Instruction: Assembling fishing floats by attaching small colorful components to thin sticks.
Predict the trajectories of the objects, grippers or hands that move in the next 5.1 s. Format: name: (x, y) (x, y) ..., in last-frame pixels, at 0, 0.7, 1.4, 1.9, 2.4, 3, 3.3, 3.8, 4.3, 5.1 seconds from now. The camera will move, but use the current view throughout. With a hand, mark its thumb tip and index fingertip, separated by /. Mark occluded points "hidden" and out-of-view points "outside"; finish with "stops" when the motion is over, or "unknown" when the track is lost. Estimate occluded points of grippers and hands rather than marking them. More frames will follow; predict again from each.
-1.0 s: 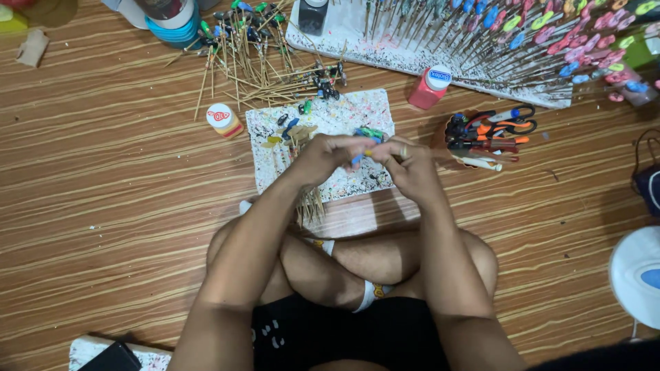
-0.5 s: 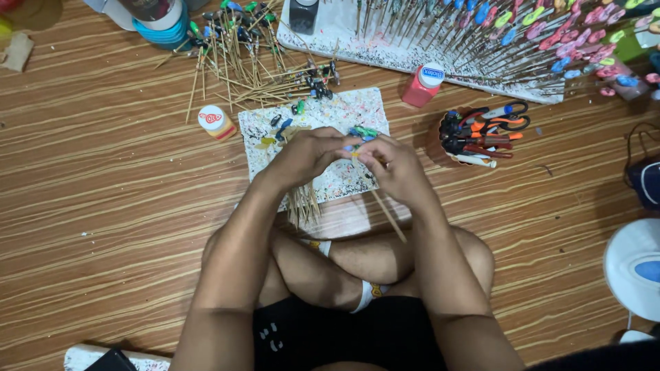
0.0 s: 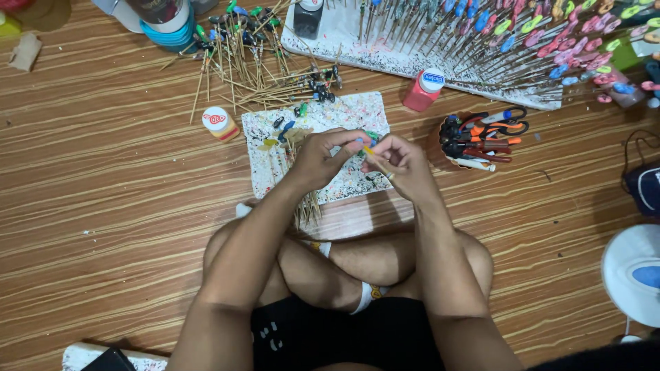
thin wooden stick with flat tip: (404, 190) (433, 168) (420, 194) (381, 194) hidden hidden hidden (425, 102) (357, 149) (358, 147)
small blue and white foam piece: (361, 142) (364, 140) (369, 145) (370, 154) (363, 138) (363, 138) (364, 140) (364, 141) (372, 150) (374, 153)
thin yellow tool: (369, 151) (374, 150) (379, 148) (375, 150) (371, 152) (373, 152) (374, 154) (385, 152) (396, 151) (390, 146)
left hand: (362, 146)/(369, 139) (365, 142)/(369, 132) (373, 155)/(374, 128) (370, 162)/(372, 147) (369, 145)/(362, 131) (366, 146)/(356, 137) (366, 143)/(364, 136) (364, 146)/(352, 141) (369, 158)/(371, 140) (367, 153)/(374, 133)
right hand: (362, 159)/(365, 154) (371, 146)/(369, 144) (377, 149)/(380, 141) (378, 145)/(372, 149) (357, 152)/(360, 131) (361, 148)/(365, 147) (363, 149)/(369, 154) (360, 149)/(371, 145) (378, 150)/(372, 144) (378, 151)/(374, 149)

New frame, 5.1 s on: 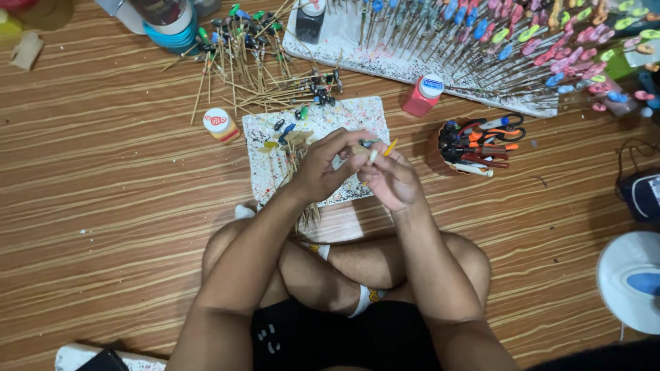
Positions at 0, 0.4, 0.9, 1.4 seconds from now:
thin wooden stick with flat tip: (357, 151) (308, 93) hidden hidden
small blue and white foam piece: (372, 157) (405, 135) (389, 140) (388, 141)
thin yellow tool: (388, 150) (416, 138) (403, 141) (405, 143)
left hand: (365, 157)/(372, 138) (301, 97)/(311, 91) (278, 124)/(280, 124) (277, 133)/(278, 135)
right hand: (376, 155)/(371, 153) (411, 140)/(407, 136) (396, 144)/(392, 141) (394, 143)/(391, 140)

